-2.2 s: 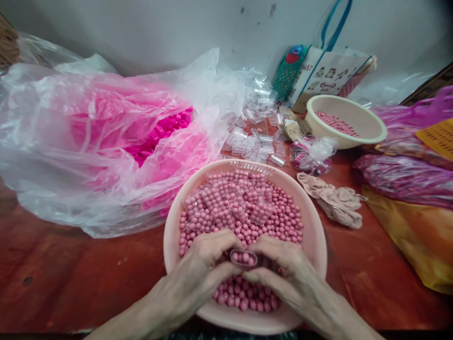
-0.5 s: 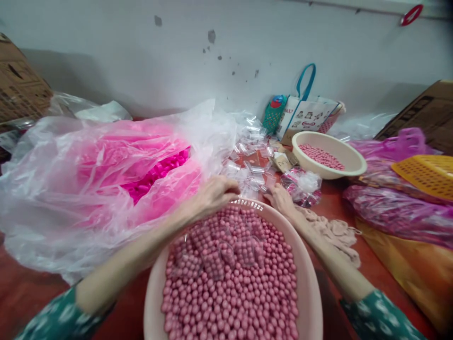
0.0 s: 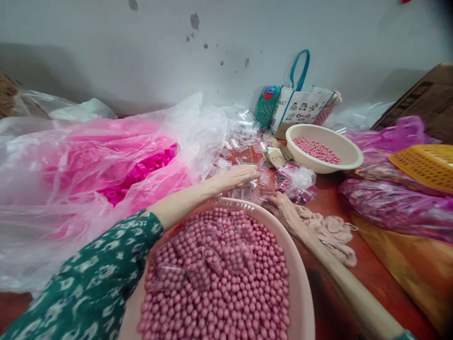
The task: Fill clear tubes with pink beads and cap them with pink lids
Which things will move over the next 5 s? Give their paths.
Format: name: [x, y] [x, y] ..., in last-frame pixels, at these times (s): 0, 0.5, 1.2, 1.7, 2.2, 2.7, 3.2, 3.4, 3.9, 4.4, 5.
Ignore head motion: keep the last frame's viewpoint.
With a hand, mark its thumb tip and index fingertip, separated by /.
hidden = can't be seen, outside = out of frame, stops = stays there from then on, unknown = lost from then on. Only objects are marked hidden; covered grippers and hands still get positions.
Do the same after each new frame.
clear plastic tube: hidden [286, 222] [266, 312] [258, 311] [251, 310] [244, 310] [251, 319] [253, 326] [242, 329] [255, 256] [246, 260]
clear plastic tube: hidden hidden hidden hidden hidden hidden [223, 329] [219, 339] [215, 323] [209, 300] [197, 279]
left hand: [253, 187]/[257, 179] [260, 174]/[261, 168] unknown
right hand: [262, 204]/[262, 198] [292, 230]/[288, 221] [275, 292]/[281, 316] [272, 312]/[259, 314] [275, 337]/[254, 315] [254, 310]/[249, 319] [248, 325]/[251, 323] [245, 335]/[250, 326] [238, 331]/[240, 320] [270, 253]/[261, 246] [264, 251]/[249, 236]

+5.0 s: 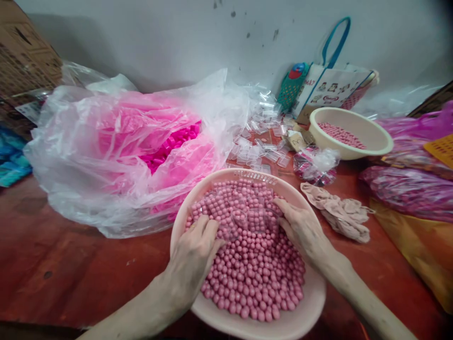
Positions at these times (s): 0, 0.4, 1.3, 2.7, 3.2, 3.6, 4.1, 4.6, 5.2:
clear plastic tube: hidden hidden hidden [284, 264] [271, 267] [258, 270] [251, 270] [247, 284] [253, 262]
clear plastic tube: hidden hidden hidden [221, 266] [227, 263] [233, 261] [233, 291] [223, 304] [227, 288]
left hand: [218, 235]/[219, 240] [212, 237]/[212, 243] [246, 173]/[247, 171] [209, 286]/[226, 249] [219, 294]/[243, 265] [238, 276]/[242, 260] [244, 281]/[243, 266] [248, 284]/[244, 296] [232, 279]/[239, 267]
right hand: [283, 217]/[269, 205] [301, 201]/[293, 194] unknown

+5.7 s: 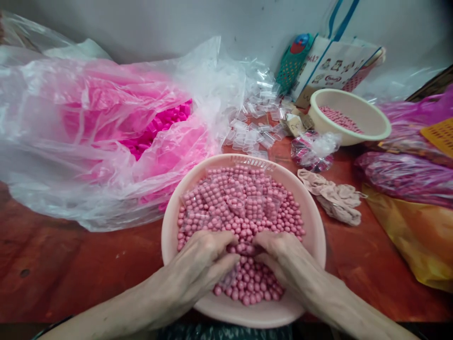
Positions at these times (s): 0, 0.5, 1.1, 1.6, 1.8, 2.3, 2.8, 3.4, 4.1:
clear plastic tube: [247, 249] [245, 255] [246, 254] [248, 258] [249, 257] [253, 248] [258, 254] [259, 251] [266, 226]
clear plastic tube: [226, 278] [227, 282] [227, 283] [223, 288] [224, 286] [226, 277] hidden hidden [239, 249]
left hand: [228, 267]/[240, 255] [233, 266]/[237, 250] [236, 262]/[240, 252] [238, 265]/[239, 267] [234, 263]/[240, 249] [229, 271]/[235, 238] [229, 272]/[242, 254] [228, 273]/[244, 262] [228, 263]/[238, 228]
right hand: [262, 254]/[257, 261] [247, 272]/[253, 273] [249, 262]/[242, 244] [249, 268]/[243, 255] [247, 266]/[246, 258] [255, 253]/[255, 239] [260, 253]/[256, 247] [260, 248]/[258, 243] [261, 236]/[259, 224]

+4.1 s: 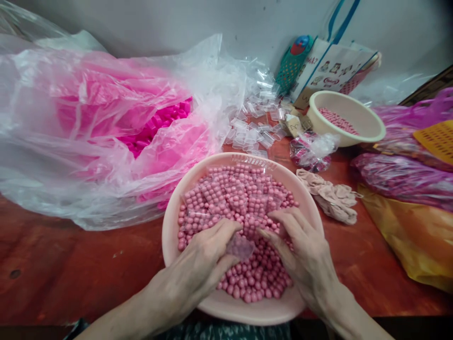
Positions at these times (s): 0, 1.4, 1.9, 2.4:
clear plastic tube: [241, 247] [244, 254] [262, 267] [265, 257]
left hand: [229, 261]/[239, 227] [236, 249]/[250, 249] [249, 230]/[258, 238] [254, 230]/[256, 243]
right hand: [262, 234]/[261, 222] [250, 260]/[247, 259] [260, 267]/[264, 275] [265, 262]/[265, 267]

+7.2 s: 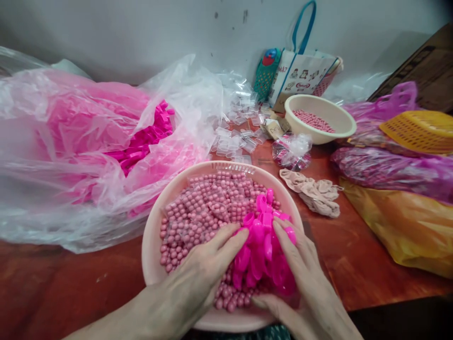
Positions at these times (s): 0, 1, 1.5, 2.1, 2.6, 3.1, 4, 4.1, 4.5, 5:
bunch of pink lids: [264, 246] [248, 245] stops
clear tube of pink beads: hidden [216, 254] [212, 253] [208, 255] [215, 250] [213, 248] [212, 251] [208, 249] [203, 249] [195, 244]
pink flip-top lid: hidden [282, 248] [245, 233] [215, 243] [227, 241] [219, 238] [217, 241] [214, 239] [210, 236] [204, 230]
left hand: [220, 261]/[251, 236] [209, 258]/[212, 262] [232, 269]/[224, 252] [227, 265]/[227, 257] [225, 263]/[231, 263] [226, 254]/[230, 253] [223, 259]/[227, 260] [221, 255]/[225, 258] [216, 252]/[216, 217] [210, 240]/[211, 215]
right hand: [263, 280]/[274, 225] [279, 226]/[266, 217] [266, 224]/[275, 217] [243, 252]/[225, 248] [235, 256]/[239, 267] [232, 241]/[218, 235] [232, 250]/[215, 235] [232, 255]/[212, 239] [208, 275]/[215, 228] [206, 266]/[212, 221]

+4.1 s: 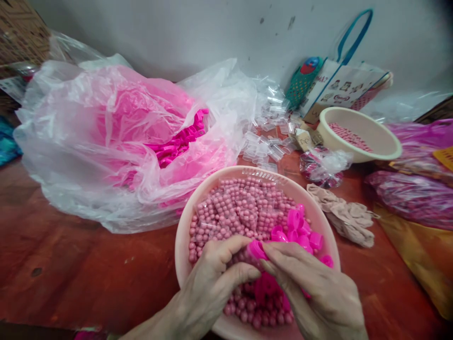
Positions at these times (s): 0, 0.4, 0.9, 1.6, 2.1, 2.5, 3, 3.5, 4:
clear tube of pink beads: [245, 258] [241, 256] [238, 251] [235, 256] [207, 254] [128, 247] [140, 243] stops
pink flip-top lid: [257, 250] [251, 245] [247, 239] [243, 241] [209, 232] [132, 230] [146, 226] stops
clear tube of pink beads: hidden hidden hidden hidden hidden hidden [210, 232] [236, 248] [242, 250]
pink flip-top lid: hidden hidden hidden hidden hidden hidden [288, 229] [252, 237] [245, 238]
left hand: [257, 267]/[260, 271] [252, 262]/[250, 224] [250, 250]/[249, 222] [242, 251]/[245, 224] [207, 239]/[200, 219] [138, 243]/[129, 224] [219, 242]/[220, 234] [227, 254]/[241, 247] [238, 254]/[236, 210]
right hand: [271, 270]/[261, 251] [241, 284]/[257, 239] [242, 275]/[252, 229] [233, 278]/[241, 242] [242, 263]/[242, 216] [259, 259]/[267, 255] [284, 228]/[284, 230] [270, 243]/[277, 246] [267, 251]/[252, 235]

